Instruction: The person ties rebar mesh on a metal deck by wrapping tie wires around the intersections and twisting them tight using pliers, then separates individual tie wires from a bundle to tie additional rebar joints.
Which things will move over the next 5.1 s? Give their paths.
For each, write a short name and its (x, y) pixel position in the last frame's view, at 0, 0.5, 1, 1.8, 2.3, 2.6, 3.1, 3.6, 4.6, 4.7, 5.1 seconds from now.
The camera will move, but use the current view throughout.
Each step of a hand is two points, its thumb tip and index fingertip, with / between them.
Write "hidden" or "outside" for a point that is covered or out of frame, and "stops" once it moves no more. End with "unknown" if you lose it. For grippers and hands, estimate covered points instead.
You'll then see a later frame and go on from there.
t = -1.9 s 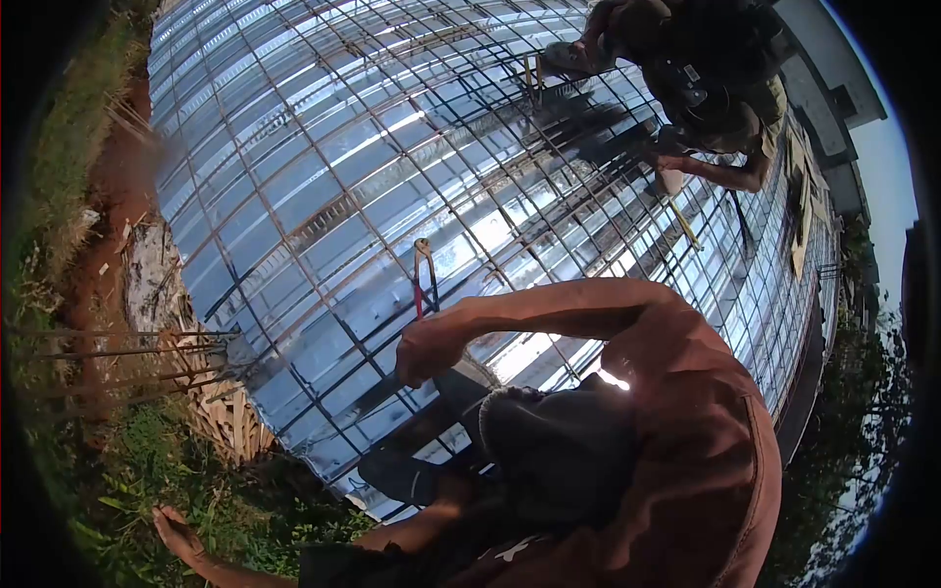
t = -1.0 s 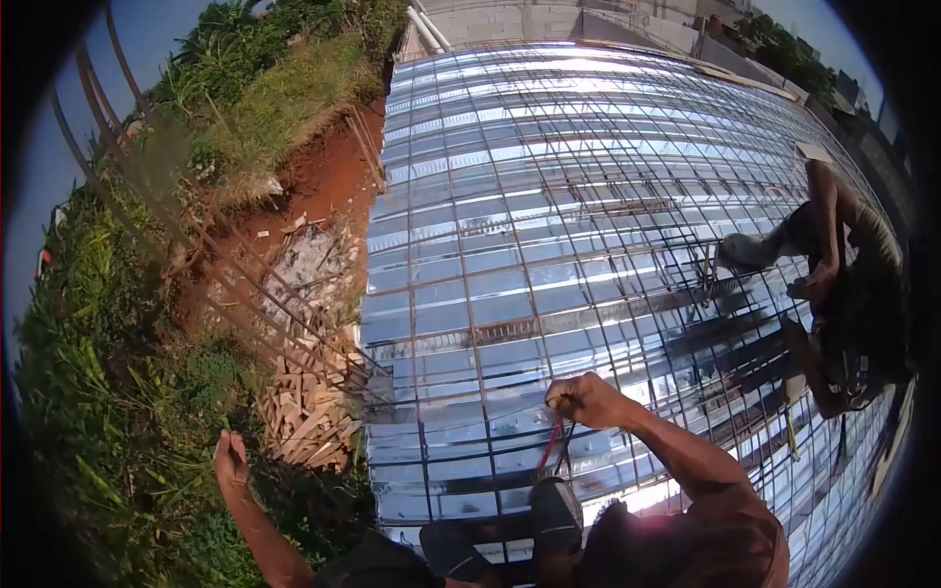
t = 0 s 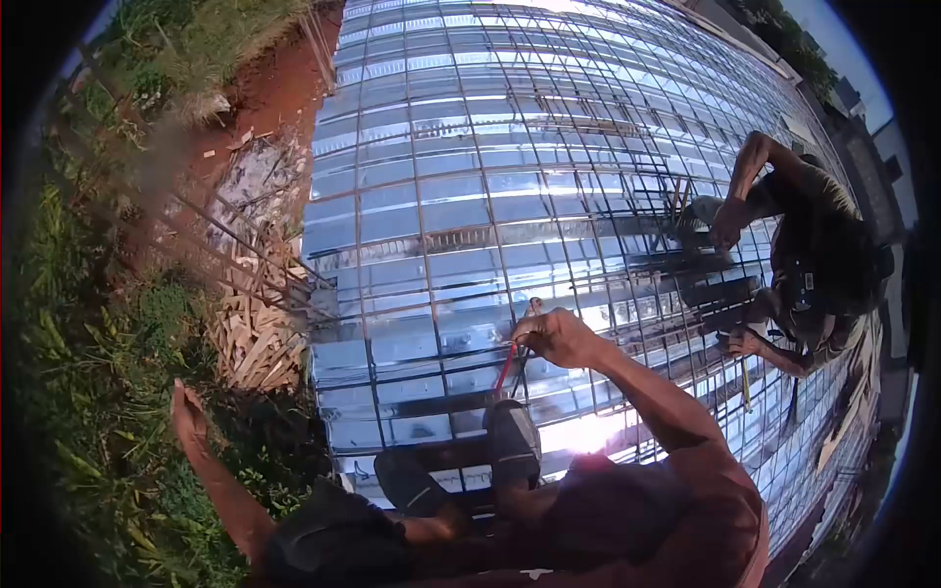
thin tie wire: hidden hidden (250, 405) (322, 427) hidden hidden hidden hidden (216, 451) (227, 434) (256, 414)
left hand: (174, 379)/(185, 392) (174, 385)/(184, 394) (179, 387)/(188, 393) (184, 398)/(199, 406) (187, 397)/(202, 406) (192, 405)/(203, 412) (190, 403)/(209, 399) (341, 375)/(336, 350) (90, 450)/(74, 432) (120, 435)/(110, 416) (157, 400)/(153, 393)
right hand: (526, 344)/(519, 340) (521, 302)/(516, 302) (527, 314)/(531, 324) (573, 386)/(564, 390) (549, 392)/(545, 393) (557, 440)/(557, 451) (557, 382)/(548, 384) (515, 365)/(506, 366) (350, 452)/(340, 445) (346, 435)/(339, 429) (378, 425)/(377, 421)

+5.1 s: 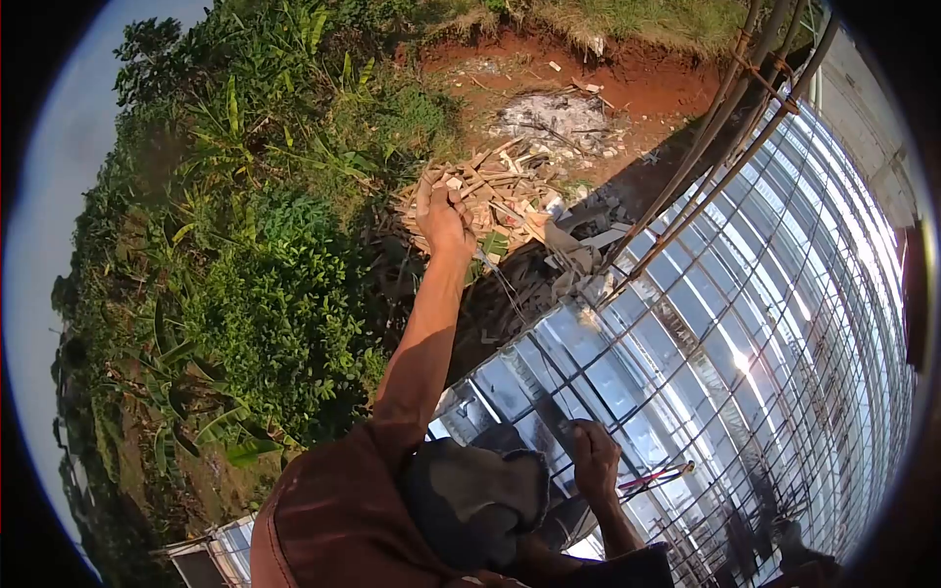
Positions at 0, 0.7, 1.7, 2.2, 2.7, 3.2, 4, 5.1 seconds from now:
thin tie wire: (518, 312) (551, 319) (536, 304) (523, 338) (496, 354) (550, 322) (535, 342) (520, 393)
left hand: (437, 181)/(433, 172) (439, 195)/(457, 188) (432, 180)/(424, 181) (421, 179)/(414, 177) (402, 172)/(399, 174) (384, 168)/(390, 161) (389, 154)/(400, 156) (371, 228)/(373, 236)
right hand: (580, 431)/(576, 425) (629, 412)/(627, 401) (674, 450)/(658, 449) (627, 469)/(622, 464) (632, 507)/(631, 503) (699, 445)/(694, 445) (685, 490)/(681, 488) (675, 502)/(663, 504)

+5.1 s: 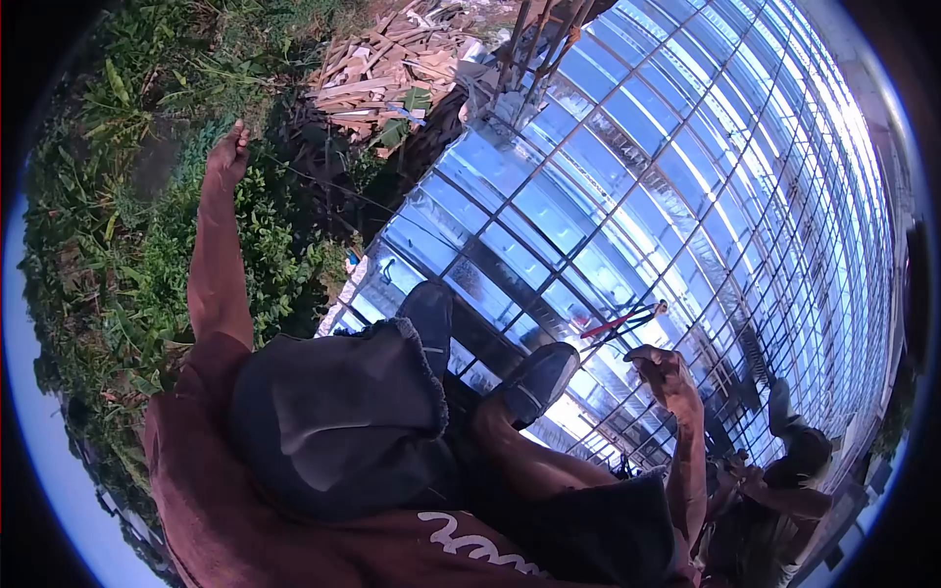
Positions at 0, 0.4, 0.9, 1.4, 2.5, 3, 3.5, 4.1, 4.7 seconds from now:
thin tie wire: (426, 243) (480, 274) (461, 224) (483, 188) (485, 116) (502, 124) (507, 134) (509, 133) (503, 129)
left hand: (238, 119)/(242, 125) (216, 93)/(202, 94) (326, 169)/(328, 167) (471, 202)/(478, 192) (436, 137)/(444, 132) (473, 141)/(480, 137) (495, 148)/(500, 142) (506, 141)/(516, 140) (502, 151)/(501, 144)
right hand: (652, 362)/(637, 364) (616, 308)/(608, 297) (549, 256)/(541, 249) (496, 190)/(497, 192) (527, 124)/(521, 124) (533, 116)/(532, 120) (525, 135)/(527, 136) (512, 149)/(514, 150) (520, 136)/(511, 140)

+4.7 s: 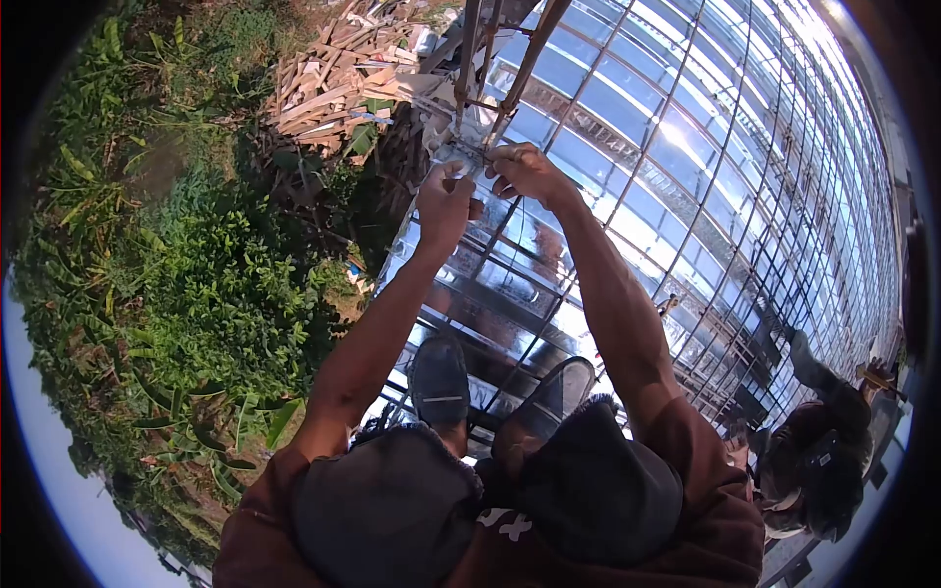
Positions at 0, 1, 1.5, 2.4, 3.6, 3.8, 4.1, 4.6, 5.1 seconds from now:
red-handled pliers: (665, 307) (665, 307) (665, 307) (659, 326) (520, 236) (491, 225) (484, 216) stops
left hand: (478, 185)/(476, 172) (477, 152)/(453, 139) (470, 148)/(464, 158) (486, 163)/(482, 176) (458, 169)/(465, 171) (458, 164)/(467, 169) (452, 165)/(463, 171) (447, 173)/(460, 176) (451, 180)/(462, 184)
right hand: (495, 162)/(485, 167) (498, 191)/(487, 162) (494, 184)/(483, 173) (635, 325)/(651, 321) (521, 281)/(515, 266) (487, 270)/(488, 258) (482, 264)/(479, 245) (482, 252)/(482, 248) (482, 246)/(479, 246)

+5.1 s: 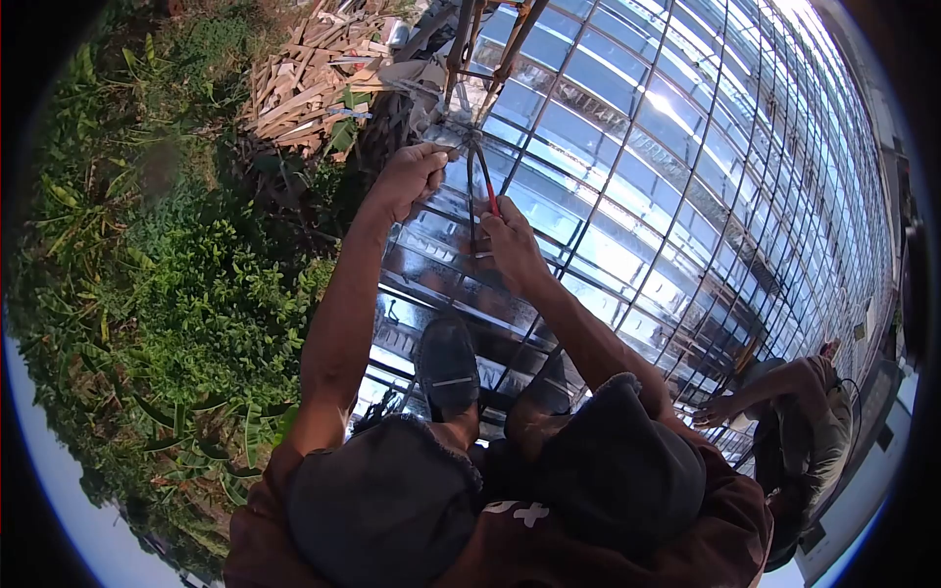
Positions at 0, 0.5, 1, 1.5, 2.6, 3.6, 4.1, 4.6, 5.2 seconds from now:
red-handled pliers: (481, 188) (480, 188) (487, 166) (481, 192) (474, 186) (465, 183) (475, 206) (500, 207) (454, 220)
left hand: (444, 157)/(455, 160) (473, 169)/(464, 189) (508, 177)/(512, 194) (502, 172)/(496, 193) (496, 188)/(488, 203) (478, 172)/(475, 198) (498, 159)/(494, 178) (532, 163)/(524, 196) (474, 171)/(468, 185)
right hand: (481, 220)/(478, 221) (481, 204)/(468, 218) (511, 213)/(503, 236) (484, 212)/(475, 232) (466, 240)/(468, 246) (446, 237)/(444, 251) (484, 215)/(456, 235) (479, 220)/(464, 242) (478, 234)/(456, 247)

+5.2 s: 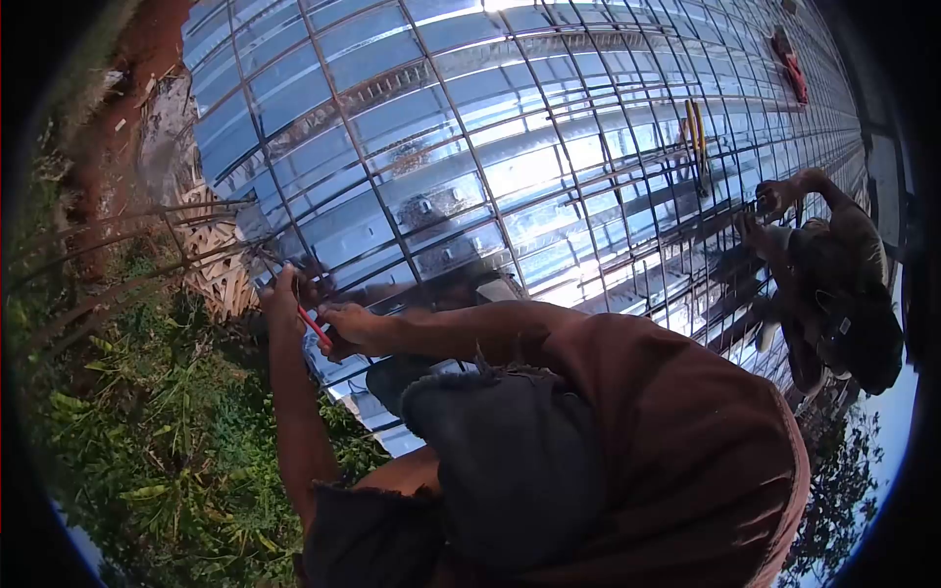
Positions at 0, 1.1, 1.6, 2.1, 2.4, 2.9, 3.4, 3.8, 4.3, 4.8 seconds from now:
red-handled pliers: (303, 313) (311, 309) (298, 328) (345, 295) (343, 301) (362, 304) (378, 312) stops
thin tie wire: hidden (269, 280) (256, 291) (299, 281) (303, 270) (256, 273) (319, 300) (354, 279) (397, 277) (404, 258)
left hand: (289, 265)/(298, 274) (272, 290)/(287, 281) (253, 302)/(269, 295) (294, 294)/(308, 294) (312, 288)/(316, 294) (269, 282)/(273, 287) (327, 304)/(355, 306) (363, 330)/(386, 310) (386, 328)/(407, 301) (386, 324)/(397, 291)
right hand: (317, 309)/(316, 331) (347, 346)/(343, 329) (337, 338)/(332, 343) (368, 302)/(373, 309) (361, 307)/(365, 319) (380, 319)/(382, 339) (309, 308)/(308, 287) (337, 236)/(352, 250) (373, 200)/(390, 223) (416, 165)/(425, 191)

